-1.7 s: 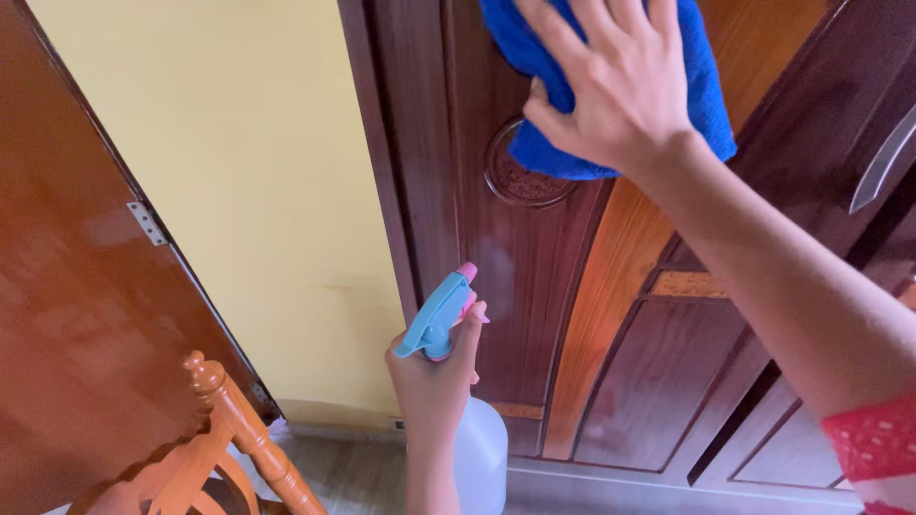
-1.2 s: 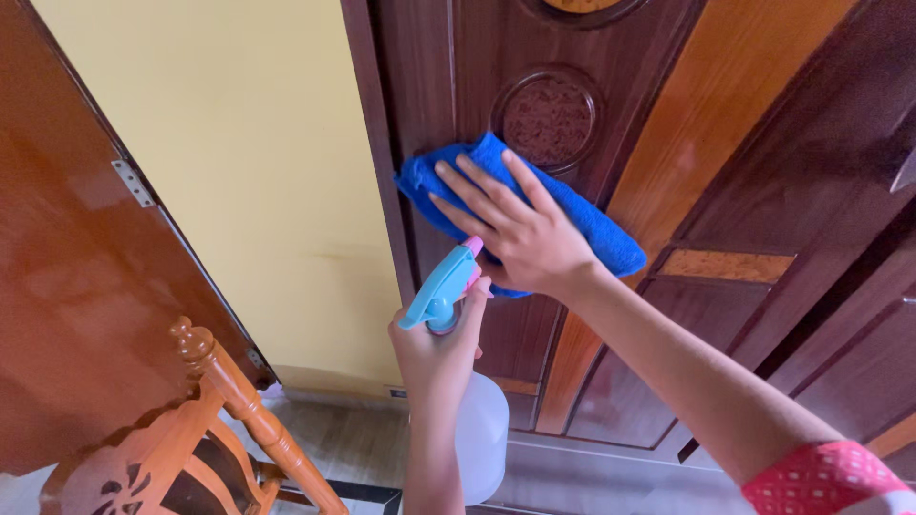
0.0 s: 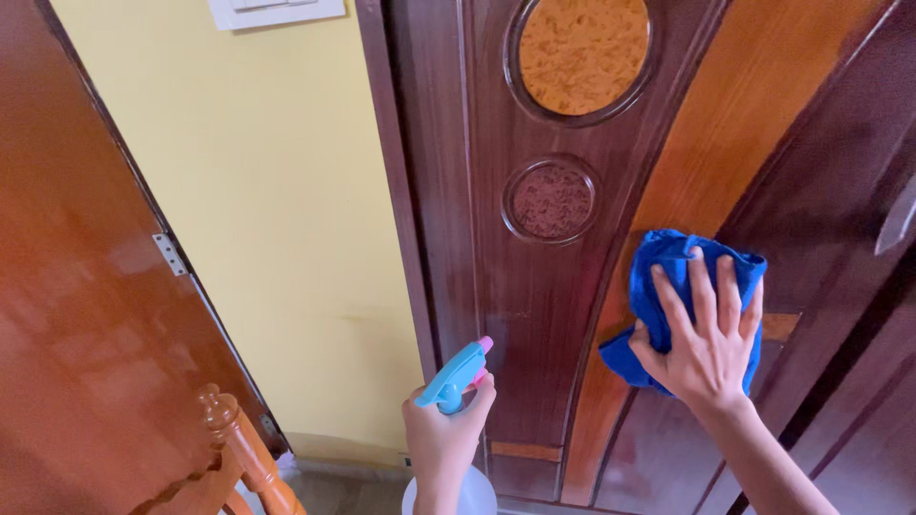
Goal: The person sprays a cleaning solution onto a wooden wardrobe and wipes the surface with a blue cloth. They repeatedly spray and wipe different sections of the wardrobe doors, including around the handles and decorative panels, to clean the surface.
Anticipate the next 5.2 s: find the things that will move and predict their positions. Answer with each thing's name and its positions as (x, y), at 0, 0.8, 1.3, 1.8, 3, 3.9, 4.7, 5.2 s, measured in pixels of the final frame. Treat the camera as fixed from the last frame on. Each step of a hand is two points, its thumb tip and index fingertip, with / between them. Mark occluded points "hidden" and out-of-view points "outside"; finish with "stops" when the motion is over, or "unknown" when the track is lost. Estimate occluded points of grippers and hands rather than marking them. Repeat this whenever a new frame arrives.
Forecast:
spray bottle with blue and pink nozzle: (451, 432) (442, 428) (419, 434) (418, 440) (457, 430) (485, 410) (499, 414) (529, 440)
blue cloth: (688, 312) (567, 209) (523, 335) (527, 352) (613, 333) (771, 164) (716, 313) (726, 414)
left hand: (487, 376)/(476, 371) (463, 377)/(451, 373) (438, 388)/(425, 379) (436, 389)/(417, 363) (478, 371)/(467, 365) (513, 354)/(499, 347) (531, 363)/(518, 355) (578, 405)/(572, 388)
right hand: (640, 322)/(655, 267) (516, 251)/(481, 177) (493, 377)/(450, 330) (499, 398)/(454, 353) (569, 368)/(545, 321) (685, 184)/(721, 94) (654, 310)/(709, 262) (692, 393)/(770, 380)

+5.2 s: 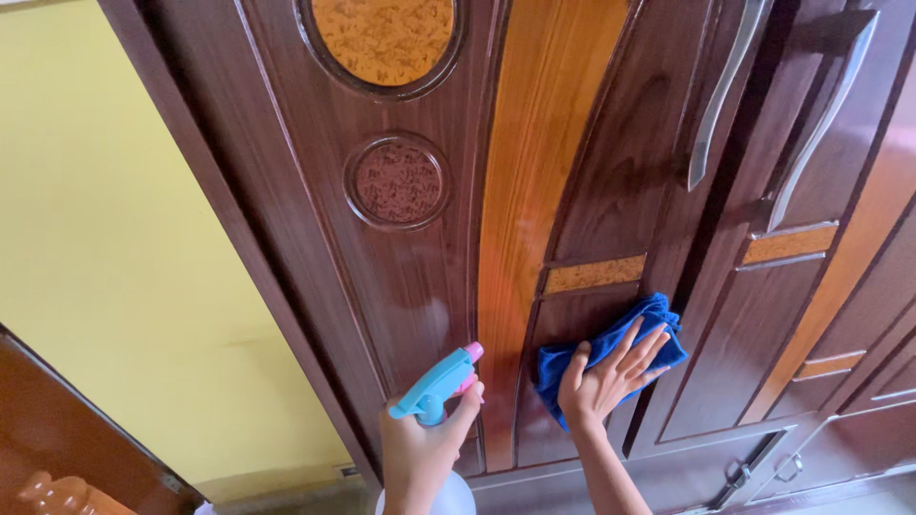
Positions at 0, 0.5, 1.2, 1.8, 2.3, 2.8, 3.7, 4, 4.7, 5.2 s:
spray bottle with blue and pink nozzle: (432, 436) (454, 433) (445, 423) (438, 437) (435, 445) (426, 451) (420, 452) (413, 448) (425, 410) (429, 420)
blue cloth: (613, 358) (602, 207) (599, 267) (604, 346) (601, 245) (566, 352) (620, 309) (614, 306) (592, 294) (595, 366)
left hand: (474, 387)/(468, 371) (495, 384)/(488, 361) (483, 373)/(480, 369) (477, 384)/(473, 377) (473, 384)/(469, 376) (462, 382)/(454, 371) (454, 385)/(446, 376) (446, 380)/(438, 373) (456, 363)/(450, 356) (463, 370)/(457, 363)
right hand: (583, 345)/(641, 318) (545, 219)/(580, 155) (556, 258)/(613, 207) (561, 338)/(609, 300) (532, 252)/(568, 189) (538, 352)/(541, 307) (586, 301)/(608, 261) (582, 300)/(614, 263) (557, 288)/(591, 248) (558, 360)/(586, 327)

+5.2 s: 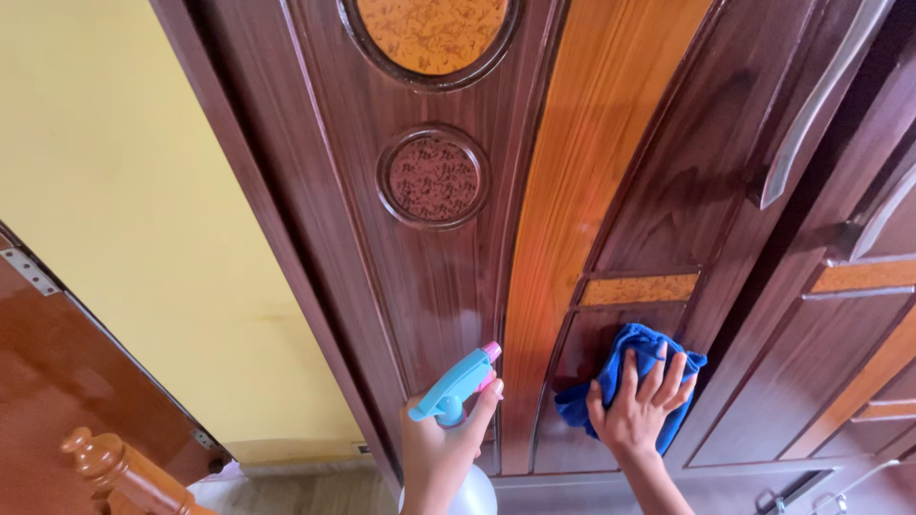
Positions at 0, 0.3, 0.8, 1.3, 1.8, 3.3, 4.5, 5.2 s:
spray bottle with blue and pink nozzle: (455, 432) (454, 442) (447, 453) (462, 464) (482, 464) (519, 470) (586, 494) outside
blue cloth: (637, 389) (656, 320) (639, 230) (646, 322) (686, 283) (609, 380) (697, 253) (649, 352)
left hand: (495, 384)/(489, 374) (494, 385)/(490, 376) (485, 391)/(479, 380) (514, 414)/(503, 405) (524, 408)/(515, 385) (551, 389)/(534, 378) (609, 410)/(586, 401) (641, 444)/(619, 438)
right hand: (596, 378)/(631, 346) (607, 320)/(629, 276) (582, 244)/(584, 184) (598, 340)/(592, 298) (631, 309)/(618, 261) (587, 426)/(541, 404) (652, 324)/(604, 280) (627, 404)/(581, 377)

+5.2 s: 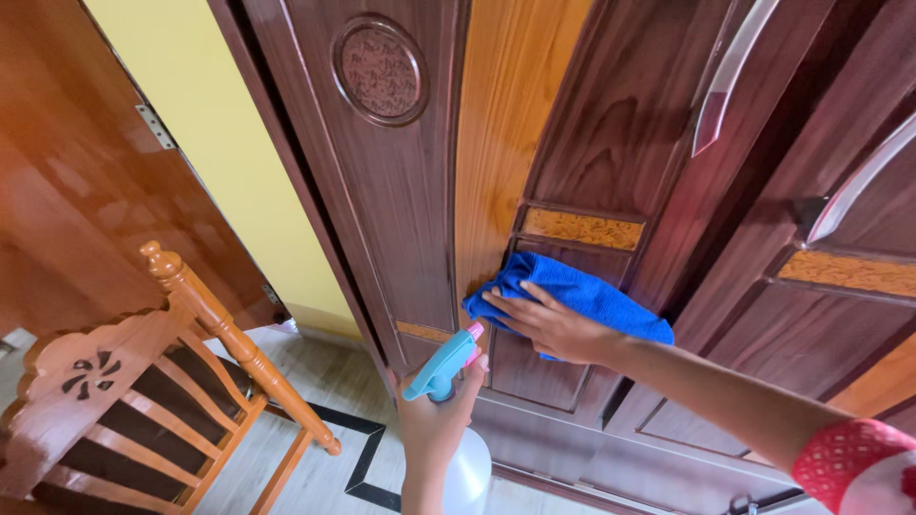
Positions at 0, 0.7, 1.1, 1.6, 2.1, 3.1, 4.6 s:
spray bottle with blue and pink nozzle: (448, 418) (406, 393) (388, 377) (348, 351) (315, 346) (273, 337) (264, 336)
blue cloth: (567, 305) (532, 356) (534, 324) (489, 162) (452, 264) (428, 226) (419, 306)
left hand: (483, 359)/(474, 352) (444, 354)/(436, 340) (427, 336)/(424, 330) (391, 301)/(391, 290) (358, 299)/(358, 292) (314, 289)/(319, 280) (300, 303)/(302, 300)
right hand: (535, 346)/(491, 308) (504, 391)/(473, 371) (505, 360)/(461, 331) (451, 231)/(388, 172) (420, 303)/(380, 265) (400, 272)/(350, 232) (393, 345)/(364, 319)

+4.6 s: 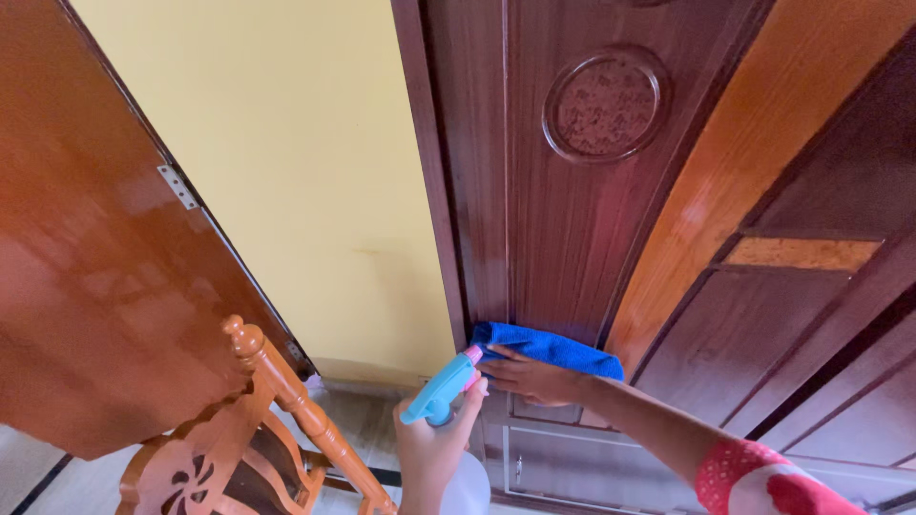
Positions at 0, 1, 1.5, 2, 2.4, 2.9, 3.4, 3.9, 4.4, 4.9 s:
spray bottle with blue and pink nozzle: (447, 432) (451, 438) (471, 458) (490, 449) (474, 446) (476, 465) (473, 469) (465, 474) (440, 496) (458, 495)
blue cloth: (547, 356) (667, 167) (619, 323) (773, 344) (589, 388) (596, 353) (610, 306) (595, 318) (569, 388) (580, 404)
left hand: (482, 385)/(474, 379) (491, 366)/(481, 347) (512, 401)/(501, 395) (526, 426)/(520, 422) (511, 419)/(504, 402) (515, 423)/(507, 413) (505, 422)/(499, 412) (497, 434)/(486, 417) (475, 466)/(463, 440) (496, 468)/(488, 443)
right hand: (525, 405)/(487, 380) (594, 242)/(556, 175) (583, 366)/(559, 326) (719, 337)/(791, 306) (559, 410)/(545, 385) (563, 391)/(528, 360) (575, 318)/(550, 281) (566, 351)/(521, 330) (552, 411)/(513, 397) (568, 418)/(529, 405)

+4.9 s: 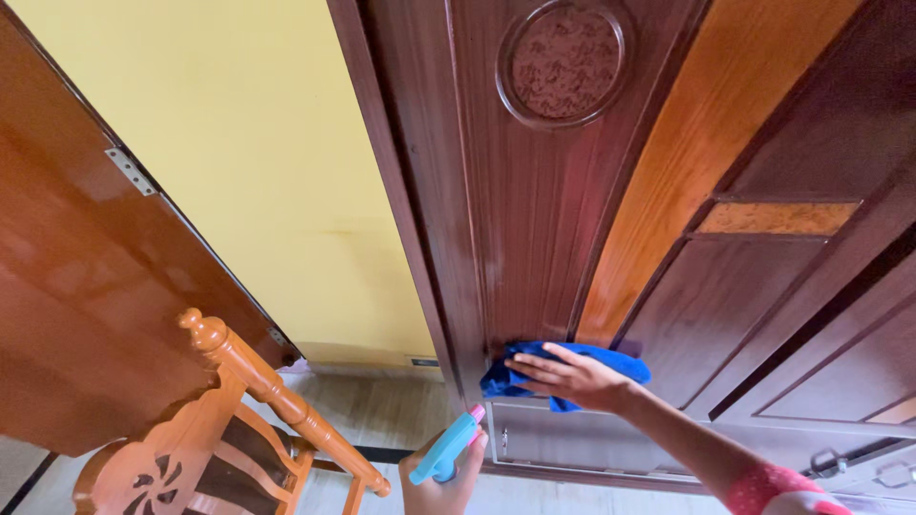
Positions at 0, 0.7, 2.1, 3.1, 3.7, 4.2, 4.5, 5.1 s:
spray bottle with blue and pink nozzle: (444, 466) (500, 404) (535, 388) (550, 404) (550, 400) (545, 391) (556, 398) (564, 414)
blue cloth: (564, 373) (774, 159) (662, 375) (741, 194) (659, 349) (691, 303) (784, 178) (738, 245)
left hand: (480, 439)/(472, 416) (537, 343)/(527, 330) (566, 330)/(552, 318) (577, 343)/(564, 330) (583, 353)/(568, 342) (572, 354)/(558, 344) (582, 352)/(568, 337) (592, 370)/(574, 356)
right hand: (552, 386)/(514, 376) (717, 217)/(702, 157) (651, 387)/(619, 374) (694, 233)/(683, 183) (634, 374)/(614, 349) (671, 330)/(651, 296) (741, 213)/(745, 141) (704, 269)/(710, 215)

